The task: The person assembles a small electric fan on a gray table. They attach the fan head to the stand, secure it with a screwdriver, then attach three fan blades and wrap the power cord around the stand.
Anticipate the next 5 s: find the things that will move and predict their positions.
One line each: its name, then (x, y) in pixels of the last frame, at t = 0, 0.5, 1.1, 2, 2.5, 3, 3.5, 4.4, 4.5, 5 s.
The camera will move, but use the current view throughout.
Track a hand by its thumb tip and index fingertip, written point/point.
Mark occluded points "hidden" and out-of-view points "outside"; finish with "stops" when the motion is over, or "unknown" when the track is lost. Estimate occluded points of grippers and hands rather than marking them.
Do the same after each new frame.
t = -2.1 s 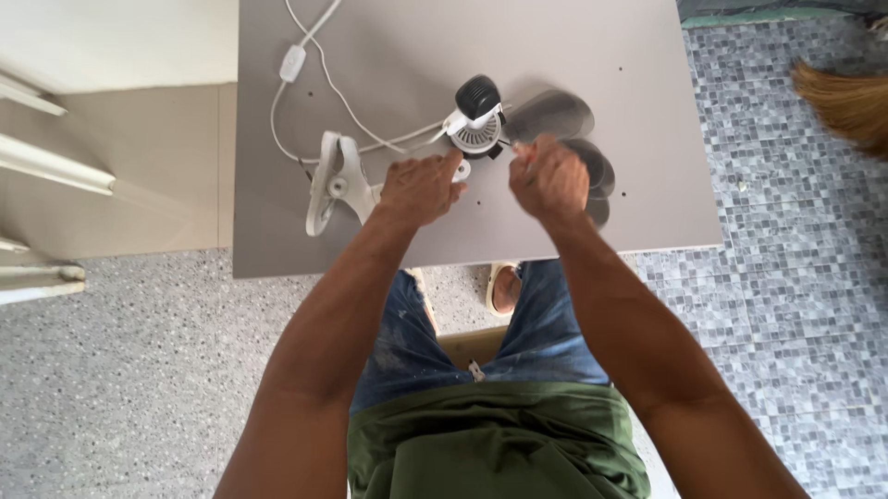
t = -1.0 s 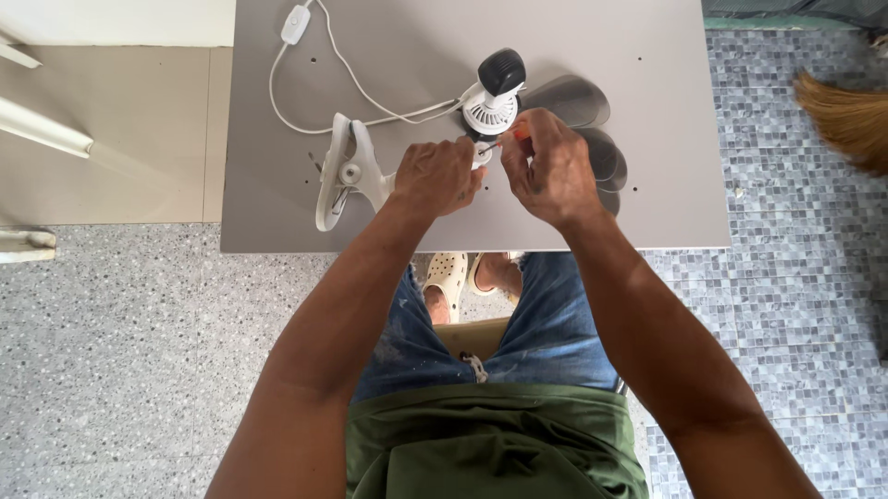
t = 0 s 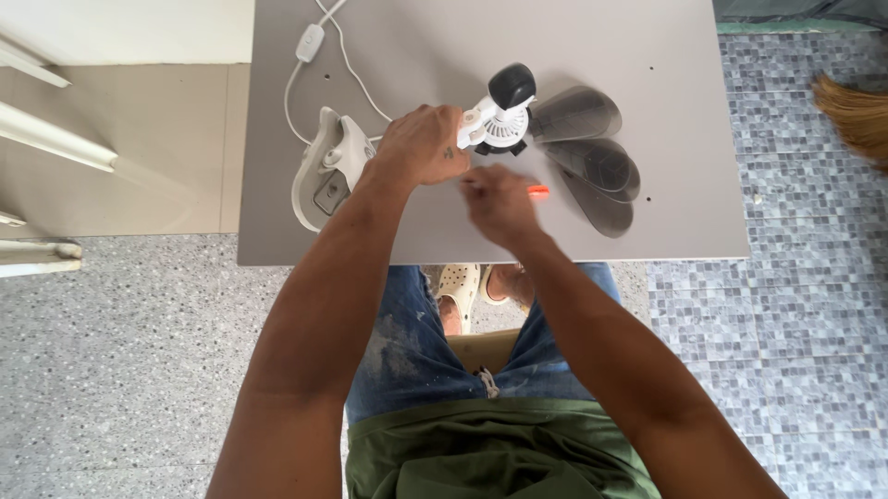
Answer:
white and black fan motor head with cord: (505, 111) (505, 111) (505, 111) (504, 114) (502, 115) (497, 127) (506, 133) (509, 109) (510, 107) (515, 104)
white fan stand with clamp: (354, 166) (349, 162) (340, 177) (345, 156) (347, 177) (350, 180) (354, 179) (428, 230) (434, 227) (440, 225)
left hand: (456, 156)/(452, 139) (453, 144)/(446, 126) (456, 160)/(444, 114) (465, 142)/(457, 98) (468, 154)/(449, 116) (474, 157)/(457, 121) (479, 157)/(462, 127) (490, 148)/(473, 110) (496, 147)/(476, 105) (504, 140)/(480, 113)
right hand: (465, 186)/(467, 180) (444, 182)/(437, 165) (507, 142)/(503, 147) (514, 135)/(518, 91) (505, 140)/(503, 107) (498, 147)/(506, 95) (516, 145)/(509, 105) (516, 125)/(514, 123) (516, 124)/(514, 126) (517, 131)/(518, 136)

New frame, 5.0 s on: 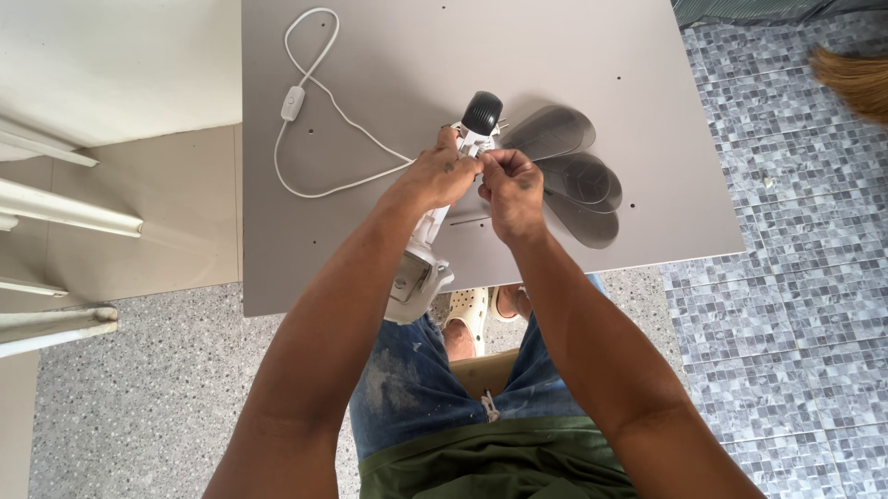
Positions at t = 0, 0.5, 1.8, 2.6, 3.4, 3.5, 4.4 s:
white and black fan motor head with cord: (477, 130) (480, 134) (478, 141) (481, 145) (468, 131) (464, 128) (459, 114)
left hand: (472, 165)/(450, 141) (470, 134)/(460, 140) (468, 155)/(464, 159) (460, 150)/(464, 156) (454, 152)/(443, 131) (456, 151)/(434, 138) (427, 126)/(434, 144)
right hand: (485, 155)/(487, 159) (481, 158)/(484, 164) (476, 179)/(482, 179) (488, 170)/(487, 174) (465, 149)/(464, 154) (462, 148)/(457, 154) (495, 129)/(496, 146)

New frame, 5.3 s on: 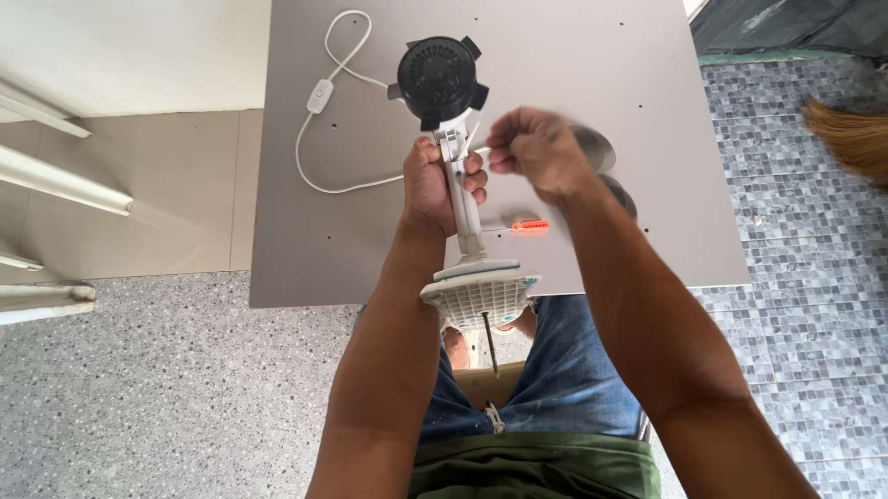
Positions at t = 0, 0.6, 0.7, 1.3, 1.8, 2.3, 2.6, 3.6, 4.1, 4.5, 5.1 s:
white and black fan motor head with cord: (441, 94) (472, 108) (477, 115) (492, 147) (490, 150) (510, 102) (476, 90) (496, 131) (494, 129) (482, 126) (483, 129)
white fan stand with clamp: (473, 254) (480, 263) (473, 262) (442, 258) (455, 285) (464, 259) (475, 249) (474, 268) (474, 268) (469, 264) (463, 266)
left hand: (435, 142)/(465, 146) (453, 158)/(482, 167) (458, 162)/(477, 167) (479, 173)/(424, 135) (474, 191)/(476, 187) (493, 175)/(472, 153) (488, 159)/(467, 151) (491, 197)/(484, 181) (489, 197)/(482, 180) (480, 186)/(478, 176) (481, 189)/(477, 181)
right hand: (512, 149)/(492, 133) (483, 153)/(479, 147) (486, 157)/(482, 151) (487, 174)/(489, 172) (487, 177)/(488, 174) (501, 141)/(502, 137) (499, 130)/(499, 125) (498, 180)/(502, 166) (496, 179)/(499, 168) (489, 172)/(485, 165) (489, 182)/(489, 178)

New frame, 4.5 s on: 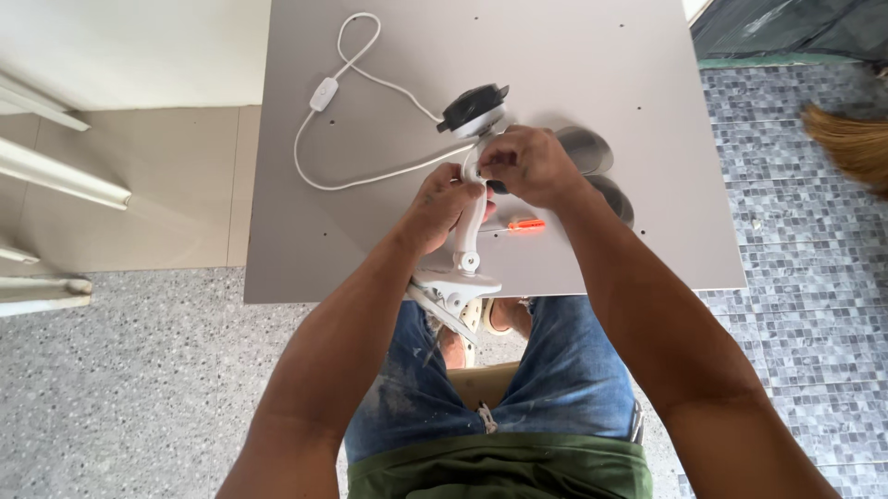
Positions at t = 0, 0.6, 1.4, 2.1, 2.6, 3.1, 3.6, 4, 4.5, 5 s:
white and black fan motor head with cord: (480, 125) (481, 128) (477, 120) (480, 117) (467, 107) (463, 119) (464, 131) (467, 124) (474, 124) (480, 119)
white fan stand with clamp: (465, 262) (458, 264) (455, 254) (450, 251) (416, 222) (414, 231) (411, 235) (366, 235) (366, 232) (386, 236)
orange-handled screwdriver: (509, 226) (509, 226) (509, 226) (509, 226) (509, 226) (541, 161) (528, 146) (534, 145) (532, 167) (528, 167)
left hand: (477, 185)/(475, 175) (478, 188)/(474, 180) (467, 172)/(464, 169) (469, 162)/(469, 163) (445, 137)/(454, 138) (463, 153)/(468, 154) (474, 189)/(471, 189) (474, 199)/(458, 174) (472, 196)/(456, 166) (474, 179)/(466, 153)
right hand: (486, 171)/(483, 163) (486, 181)/(486, 177) (485, 144)/(477, 146) (491, 138)/(485, 133) (508, 212)/(504, 197) (528, 138)/(520, 148) (495, 138)/(494, 162) (489, 135)/(487, 158) (501, 143)/(487, 155) (502, 140)/(493, 151)

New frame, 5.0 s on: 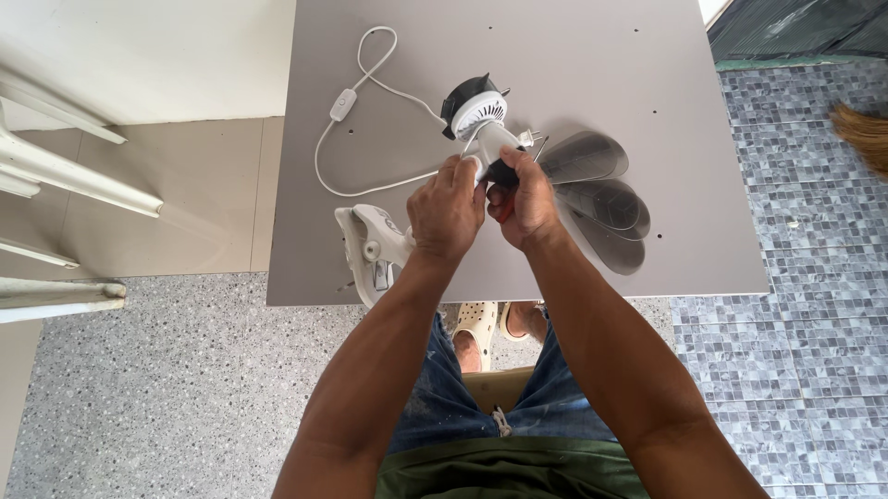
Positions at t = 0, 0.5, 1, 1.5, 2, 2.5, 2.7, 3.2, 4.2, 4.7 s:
white and black fan motor head with cord: (486, 128) (482, 130) (474, 131) (476, 128) (473, 122) (476, 119) (477, 116) (472, 122) (473, 125) (466, 119)
white fan stand with clamp: (394, 245) (436, 235) (421, 229) (421, 230) (427, 234) (441, 246) (443, 243) (445, 248) stops
orange-handled screwdriver: (520, 180) (527, 116) (509, 129) (498, 151) (497, 144) (510, 149) (516, 156) (523, 153) (516, 159) (510, 161)
left hand: (481, 187)/(471, 162) (478, 138)/(460, 132) (468, 135)/(449, 124) (468, 144)/(449, 124) (468, 146)/(450, 125) (474, 153)/(454, 137) (474, 151)/(454, 132) (474, 151)/(449, 132) (472, 154)/(447, 132) (468, 138)/(440, 119)
right hand: (508, 148)/(499, 159) (509, 95)/(503, 107) (498, 151)/(493, 129) (515, 171)/(499, 146) (511, 159)/(496, 136) (518, 151)/(514, 143) (519, 174)/(527, 158) (521, 163)/(524, 150) (531, 150)/(530, 166) (514, 166)/(532, 145)

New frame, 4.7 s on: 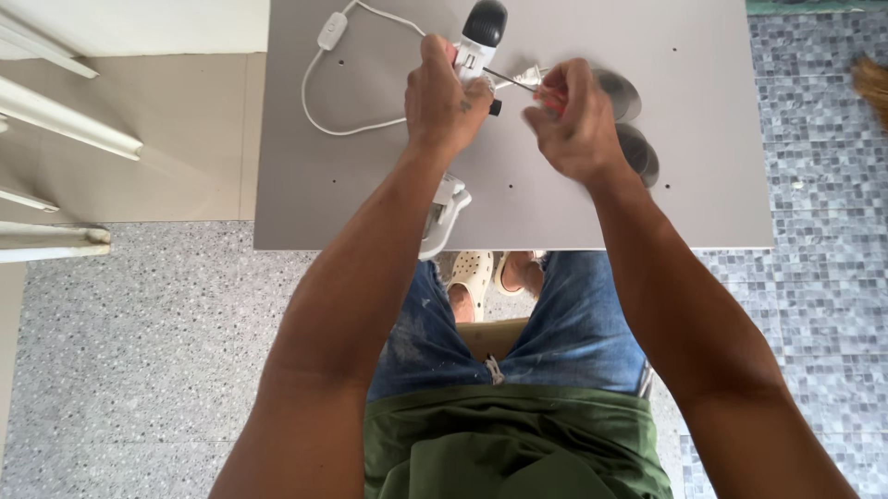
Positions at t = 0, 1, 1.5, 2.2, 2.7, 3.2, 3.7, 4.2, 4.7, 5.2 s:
white and black fan motor head with cord: (479, 53) (501, 55) (500, 66) (487, 76) (481, 84) (487, 90) (476, 90) (478, 83) (488, 79) (486, 79)
white fan stand with clamp: (447, 200) (385, 156) (378, 158) (420, 171) (415, 177) (419, 182) (406, 185) (416, 188) (426, 179) (410, 175)
orange-handled screwdriver: (533, 90) (522, 108) (520, 113) (511, 120) (505, 118) (499, 113) (490, 108) (491, 101) (504, 105) (525, 91)
left hand: (480, 76)/(450, 51) (484, 90)/(470, 53) (478, 96)/(468, 62) (475, 61)/(468, 64) (466, 59)/(456, 77) (470, 60)/(462, 81) (455, 58)/(448, 77) (457, 55)/(453, 72) (465, 55)/(467, 73) (461, 85)/(460, 65)
right hand: (529, 107)/(550, 84) (534, 113)/(535, 117) (519, 115)/(516, 117) (505, 133)/(513, 125) (509, 117)/(506, 124) (506, 123)/(500, 114) (496, 115)/(493, 113) (508, 118)/(501, 111) (510, 107)/(508, 109) (529, 92)/(533, 94)

